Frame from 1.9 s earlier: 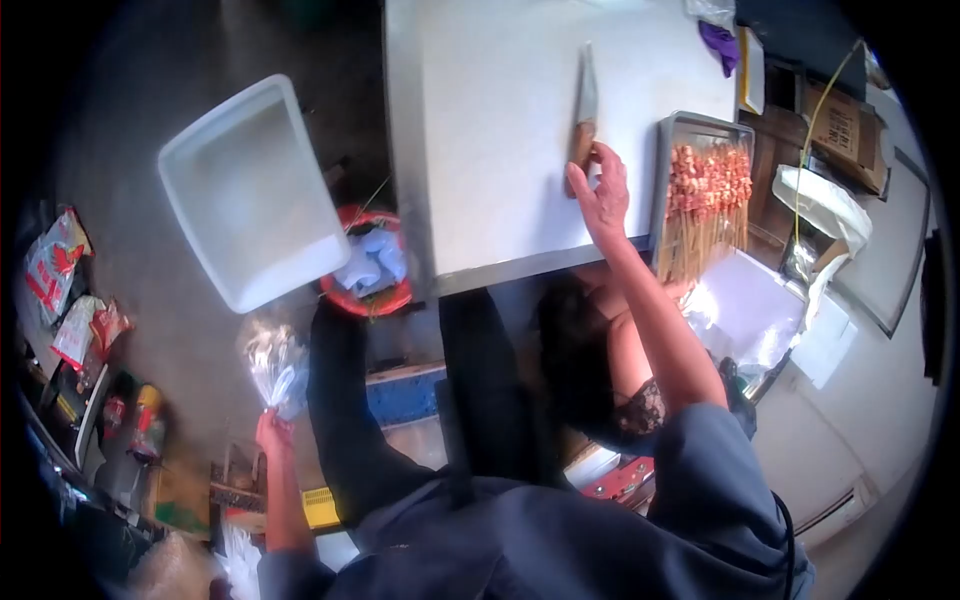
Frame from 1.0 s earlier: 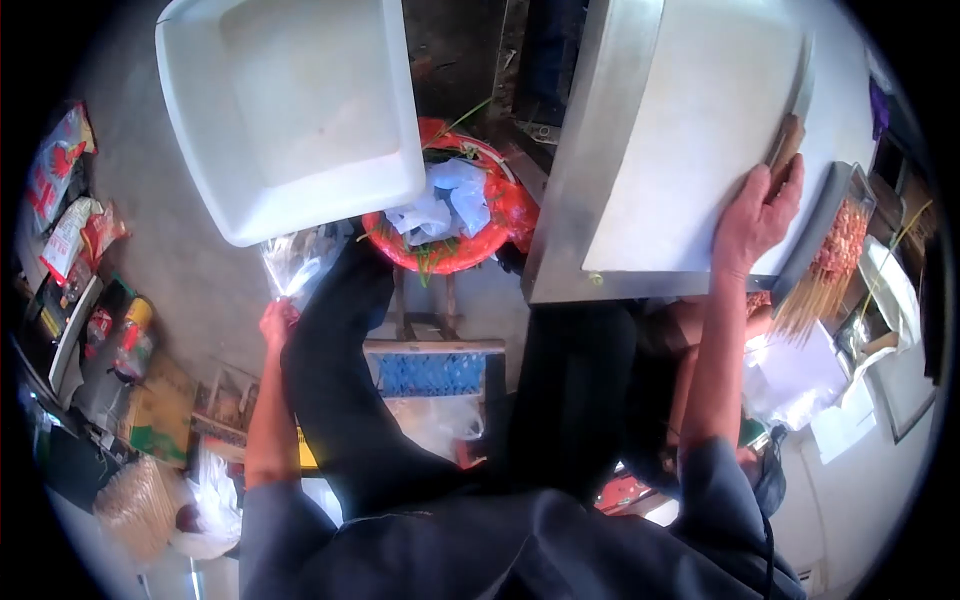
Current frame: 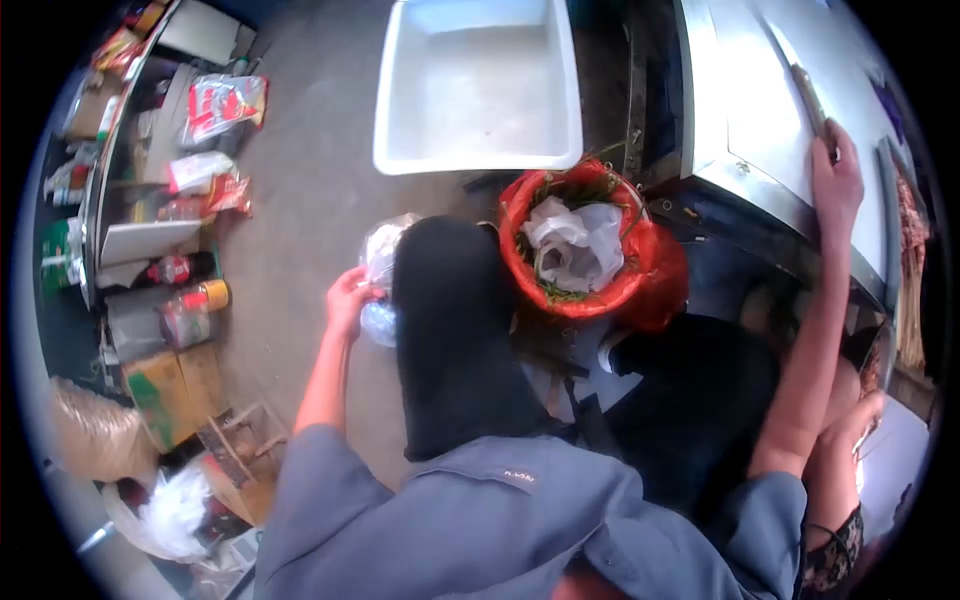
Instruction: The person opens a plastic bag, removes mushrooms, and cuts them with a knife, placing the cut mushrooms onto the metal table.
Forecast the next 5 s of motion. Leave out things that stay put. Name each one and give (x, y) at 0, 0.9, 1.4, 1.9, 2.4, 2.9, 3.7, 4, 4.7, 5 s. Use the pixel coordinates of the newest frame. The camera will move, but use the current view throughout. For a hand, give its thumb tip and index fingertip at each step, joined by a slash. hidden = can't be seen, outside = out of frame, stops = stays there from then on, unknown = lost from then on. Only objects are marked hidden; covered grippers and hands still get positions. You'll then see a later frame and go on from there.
clear plastic bag of mushrooms: (384, 277) (399, 289) (406, 292) (398, 299) (401, 296) (389, 312) (388, 298) (390, 295) (393, 303) (387, 303)
left hand: (370, 285)/(368, 268) (365, 285)/(363, 283) (381, 302)/(378, 311) (365, 321)/(367, 322) (386, 313)/(388, 314) (402, 315)/(398, 301) (400, 311)/(393, 305) (399, 307)/(398, 301) (388, 302)/(387, 296) (356, 288)/(356, 289)
right hand: (819, 137)/(830, 120) (825, 222)/(836, 202) (793, 231)/(790, 216) (730, 230)/(719, 216) (392, 264)/(384, 252) (388, 277)/(378, 264) (411, 321)/(410, 313) (410, 313)/(410, 311) stops

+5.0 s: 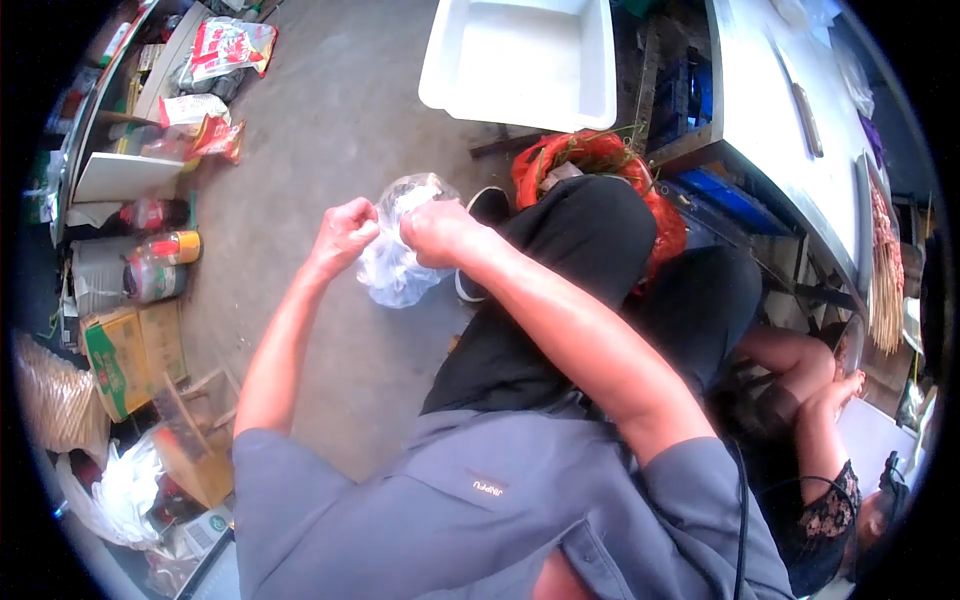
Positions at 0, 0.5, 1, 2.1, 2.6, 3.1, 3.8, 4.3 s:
clear plastic bag of mushrooms: (405, 240) (407, 239) (400, 243) (397, 226) (401, 225) (407, 216) (403, 220) (397, 225)
left hand: (371, 222)/(371, 224) (405, 256)/(405, 246) (379, 270)/(380, 270) (414, 254)/(408, 235) (459, 220)/(453, 210) (423, 224)/(415, 218) (421, 246)/(424, 241) (390, 272)/(390, 271)

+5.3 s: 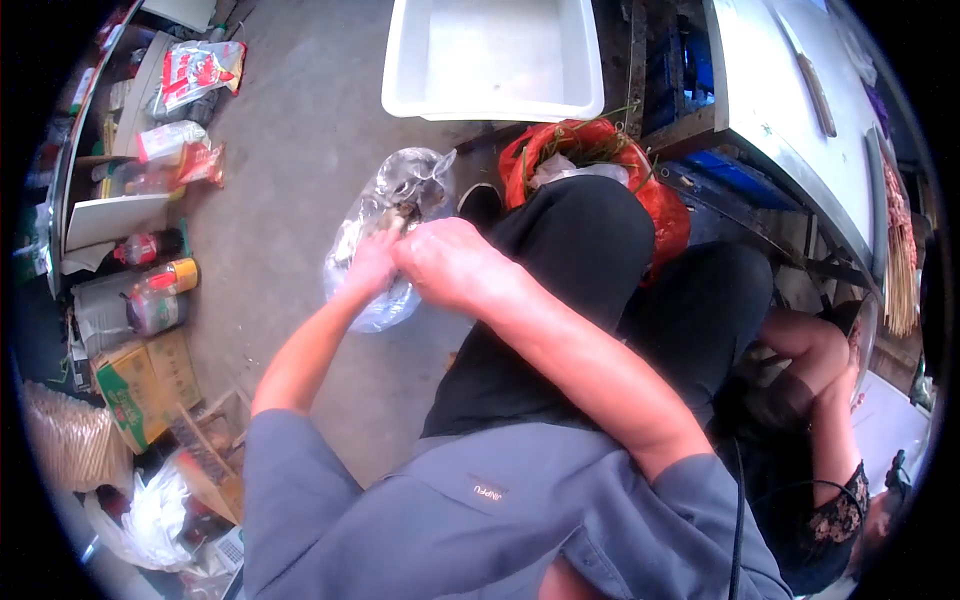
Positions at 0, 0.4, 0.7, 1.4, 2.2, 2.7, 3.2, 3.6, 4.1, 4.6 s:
wooden-handled knife: (804, 63) (804, 63) (804, 63) (804, 63) (808, 76) (850, 246) (856, 243) (854, 269) (849, 255) (820, 183)
clear plastic bag of mushrooms: (387, 232) (388, 269) (449, 207) stops
oyster mushroom cluster with small caps: hidden (346, 217) (342, 128) (798, 67) (804, 83) (797, 86) (800, 90) (802, 90) (815, 99) (813, 99)
left hand: (397, 258)/(399, 238) (328, 231)/(319, 212) (292, 158)/(282, 125) (772, 49)/(767, 21) (784, 70)/(781, 52) (780, 74)/(777, 53) (780, 75)/(777, 53) (785, 76)/(782, 52) (788, 85)/(793, 62) (794, 88)/(796, 67)
right hand: (414, 265)/(416, 264) (402, 238)/(413, 236) (425, 242)/(412, 224) (848, 191)/(868, 174) (818, 101)/(819, 96) (857, 257)/(849, 246) (857, 265)/(852, 251) (854, 281)/(850, 270) (836, 294)/(842, 274) (815, 244)/(824, 211)

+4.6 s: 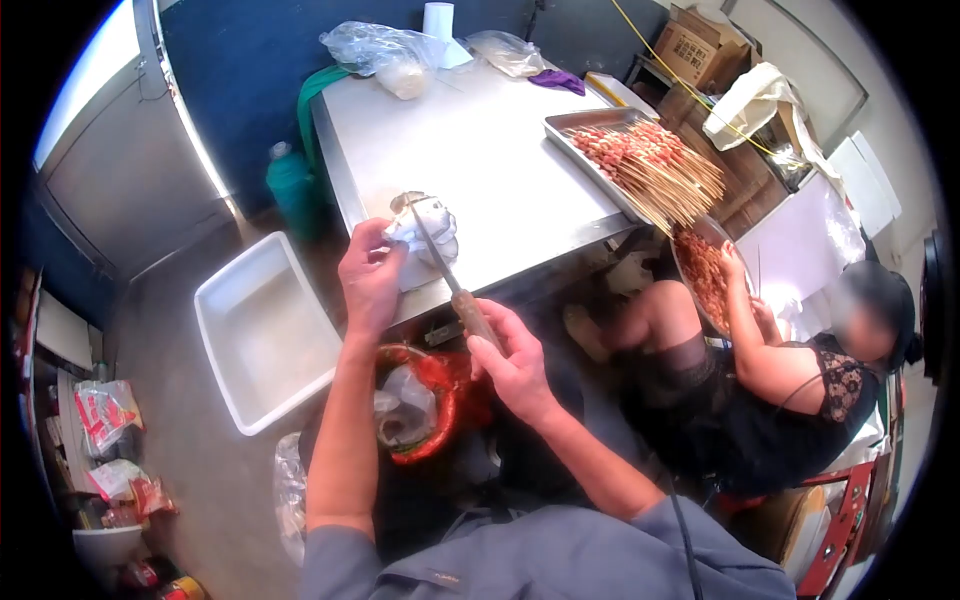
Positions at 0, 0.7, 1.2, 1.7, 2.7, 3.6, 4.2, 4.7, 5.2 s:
wooden-handled knife: (458, 291) (439, 271) (420, 232) (459, 255) (471, 280) (444, 255) (467, 281) (447, 263) (450, 272)
left hand: (403, 245)/(394, 227) (394, 247)/(389, 233) (397, 250)/(392, 236) (394, 245)/(387, 225) (403, 250)/(399, 229) (401, 260)/(397, 239) (400, 258)/(387, 241) (396, 257)/(385, 242) (386, 262)/(377, 252)
right hand: (473, 341)/(472, 307) (455, 312)/(459, 274) (440, 264)/(435, 238) (481, 287)/(480, 261) (497, 316)/(496, 284) (473, 286)/(469, 262) (493, 308)/(488, 284) (474, 295)/(470, 282) (474, 293)/(469, 276)

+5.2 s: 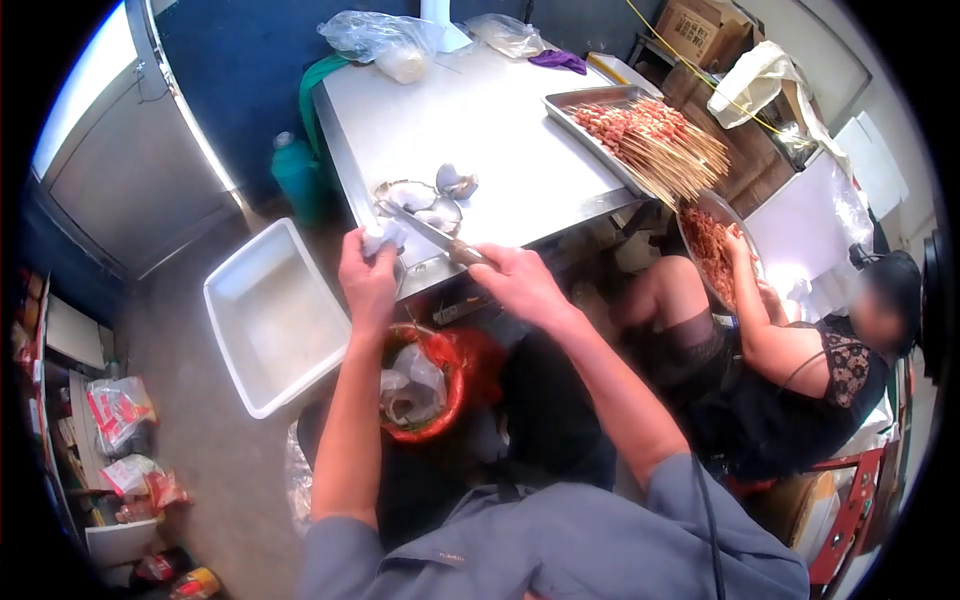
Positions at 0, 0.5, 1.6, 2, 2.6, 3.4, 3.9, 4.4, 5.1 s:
wooden-handled knife: (453, 247) (495, 182) (492, 193) (490, 189) (491, 183) (494, 185) (501, 185) (505, 197) (480, 270)
oyster mushroom cluster with small caps: (415, 211) (479, 151) stops
oyster mushroom cluster with large caps: hidden hidden hidden hidden hidden (302, 495) (237, 455) (311, 233) (409, 214)
left hand: (390, 240)/(381, 230) (361, 241)/(356, 230) (249, 431)/(247, 422) (343, 497)/(339, 489) (339, 482)/(335, 465) (304, 508)/(296, 515) (240, 484)/(245, 482) (288, 268)/(293, 250) (401, 242)/(392, 226)
right hand: (476, 267)/(472, 251) (515, 201)/(513, 195) (514, 208)/(509, 210) (507, 208)/(509, 217) (504, 214)/(511, 218) (506, 217)/(512, 229) (509, 223)/(514, 235) (516, 235)/(515, 227) (498, 317)/(501, 300)

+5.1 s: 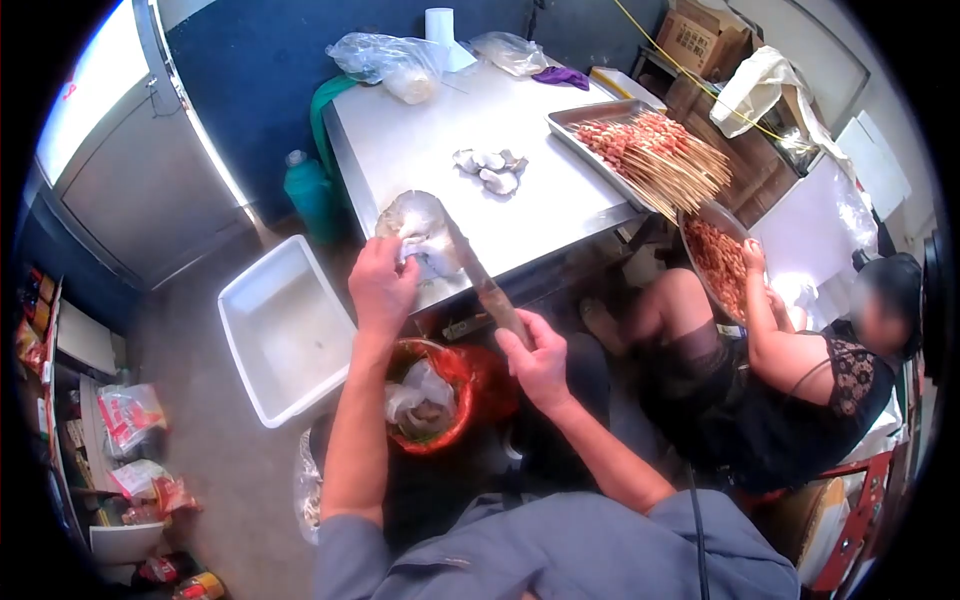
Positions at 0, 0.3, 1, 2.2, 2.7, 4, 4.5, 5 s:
wooden-handled knife: (485, 286) (475, 299) (475, 310) (485, 305) (501, 290) (449, 257) (461, 272) (446, 258)
oyster mushroom cluster with large caps: (417, 232) (420, 234) (421, 233) (425, 229) (435, 222) stops
left hand: (409, 259)/(401, 245) (417, 260)/(408, 243) (425, 258)/(419, 243) (415, 250)/(408, 240) (406, 246)/(406, 225) (407, 239)/(404, 236) stops
right hand: (502, 331)/(505, 315) (492, 341)/(498, 316) (492, 350)/(499, 318) (506, 341)/(505, 310) (518, 329)/(521, 305) (466, 290)/(475, 282) (479, 305)/(489, 301) (464, 284)/(478, 284)

